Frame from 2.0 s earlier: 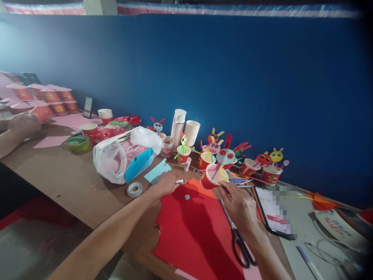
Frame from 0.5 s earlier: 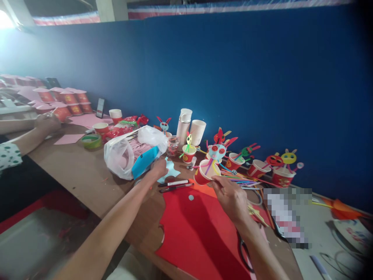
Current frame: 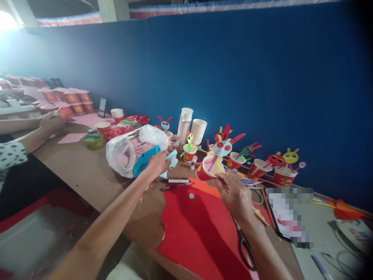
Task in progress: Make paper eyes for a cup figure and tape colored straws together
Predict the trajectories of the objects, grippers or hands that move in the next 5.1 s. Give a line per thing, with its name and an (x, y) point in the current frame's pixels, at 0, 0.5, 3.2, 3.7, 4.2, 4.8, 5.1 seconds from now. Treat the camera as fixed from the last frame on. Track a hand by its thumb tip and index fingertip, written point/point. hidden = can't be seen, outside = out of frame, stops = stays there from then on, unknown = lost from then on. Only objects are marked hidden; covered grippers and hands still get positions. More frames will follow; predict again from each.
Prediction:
red cup figure with light blue face and red ears: (210, 166) (214, 164) (174, 155) stops
light blue paper scrap: (170, 162) (197, 234) hidden (194, 231) (194, 227) stops
left hand: (169, 160)/(168, 159) (199, 238)/(206, 221) unknown
right hand: (217, 180)/(216, 176) (221, 180)/(220, 175) (175, 163)/(175, 159) (195, 154)/(193, 153) (197, 151)/(196, 151) stops

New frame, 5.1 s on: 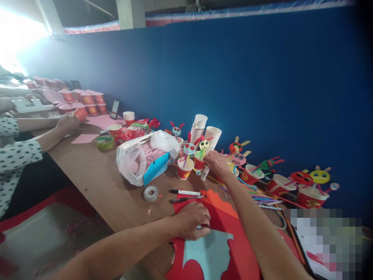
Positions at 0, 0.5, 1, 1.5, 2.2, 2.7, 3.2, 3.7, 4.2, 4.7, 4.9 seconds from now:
left hand: (210, 234)/(207, 230) (209, 231)/(208, 231) (209, 220)/(210, 223) (222, 206)/(222, 211) (213, 203)/(215, 206) (211, 201)/(211, 206) (211, 202)/(211, 207) (211, 202)/(212, 206) (215, 203)/(208, 210) (212, 200)/(204, 208) (211, 197)/(202, 205)
right hand: (207, 160)/(207, 162) (216, 161)/(213, 159) (230, 212)/(224, 210) (228, 222)/(224, 223) (238, 189)/(234, 185) (230, 173)/(229, 174) (227, 172)/(226, 173) (228, 185)/(224, 182) (222, 218)/(224, 225) stops

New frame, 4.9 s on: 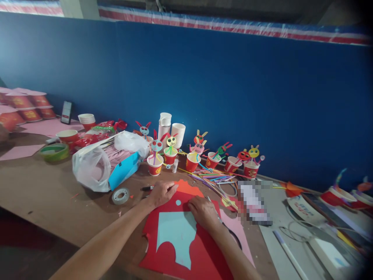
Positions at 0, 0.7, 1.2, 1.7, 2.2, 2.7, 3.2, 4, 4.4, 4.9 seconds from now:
short orange straw: hidden hidden hidden hidden hidden (194, 187) (183, 194) (183, 207) stops
left hand: (177, 186)/(171, 194) (179, 188)/(173, 197) (180, 190)/(173, 198) (180, 190)/(173, 198) (181, 189)/(174, 198) (181, 186)/(178, 196) (182, 183)/(181, 190) (188, 196)/(183, 201) stops
right hand: (191, 203)/(191, 207) (195, 202)/(193, 206) (212, 186)/(210, 183) (212, 193)/(209, 191) (213, 188)/(211, 188) (208, 191)/(205, 190) (192, 192)/(188, 197) (187, 192)/(186, 195) (187, 191)/(186, 196) (190, 191)/(189, 196)

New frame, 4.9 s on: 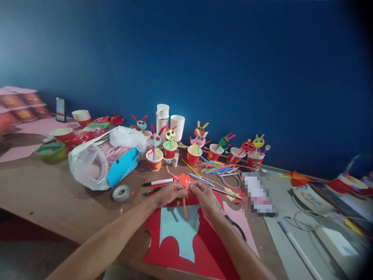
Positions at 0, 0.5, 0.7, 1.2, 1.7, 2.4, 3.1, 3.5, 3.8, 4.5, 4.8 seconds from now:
short orange straw: (184, 204) (180, 201) (179, 201) (180, 201) (177, 184) (173, 181) (174, 180) (176, 179) (181, 178) hidden hidden
left hand: (189, 192)/(184, 198) (188, 195)/(183, 202) (188, 195)/(182, 202) (185, 194)/(184, 202) (176, 176)/(182, 180) (177, 174)/(180, 180) (177, 176)/(181, 179) (178, 179)/(182, 178) (183, 179)/(185, 176) (192, 184)/(195, 183) (195, 187)/(197, 180)
right hand: (191, 185)/(191, 190) (192, 186)/(192, 192) (191, 187)/(192, 193) (201, 184)/(201, 191) (212, 180)/(214, 186) (231, 181)/(229, 183) (219, 185)/(216, 185) (217, 187)/(218, 189) (216, 187)/(216, 189) (216, 187)/(212, 187) (212, 185)/(208, 185)

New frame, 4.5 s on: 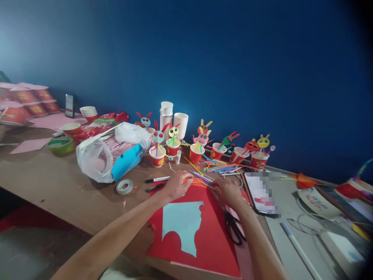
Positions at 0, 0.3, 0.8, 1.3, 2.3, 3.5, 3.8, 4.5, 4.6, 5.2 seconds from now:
short purple straw: (202, 177) (202, 177) (201, 178) (196, 178) (202, 184) (190, 172) (185, 167) stops
left hand: (193, 180)/(196, 180) (196, 184)/(198, 177) (195, 186)/(194, 191) (191, 179)/(188, 188) (200, 190)/(196, 200) (191, 177)/(192, 181) (187, 171)/(188, 175) stops
right hand: (217, 185)/(214, 185) (214, 183)/(209, 183) (214, 179)/(208, 177) (230, 175)/(227, 173) (204, 185)/(201, 186) (219, 178)/(216, 177) (213, 182)/(210, 182) (209, 179)/(208, 180) (210, 181)/(208, 181) (233, 168)/(229, 168)

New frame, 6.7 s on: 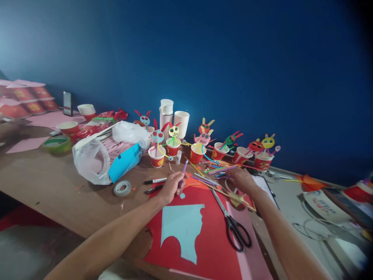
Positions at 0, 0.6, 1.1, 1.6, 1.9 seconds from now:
purple straw: (227, 169) (221, 172) (213, 174) (196, 195) (196, 195)
bunch of colored straws: (217, 169) (219, 169) (213, 170) (219, 176) (214, 176)
right hand: (231, 177)/(226, 173) (234, 168)/(232, 166) (224, 176)/(219, 172) (238, 176)/(235, 172) (229, 173)/(226, 170)

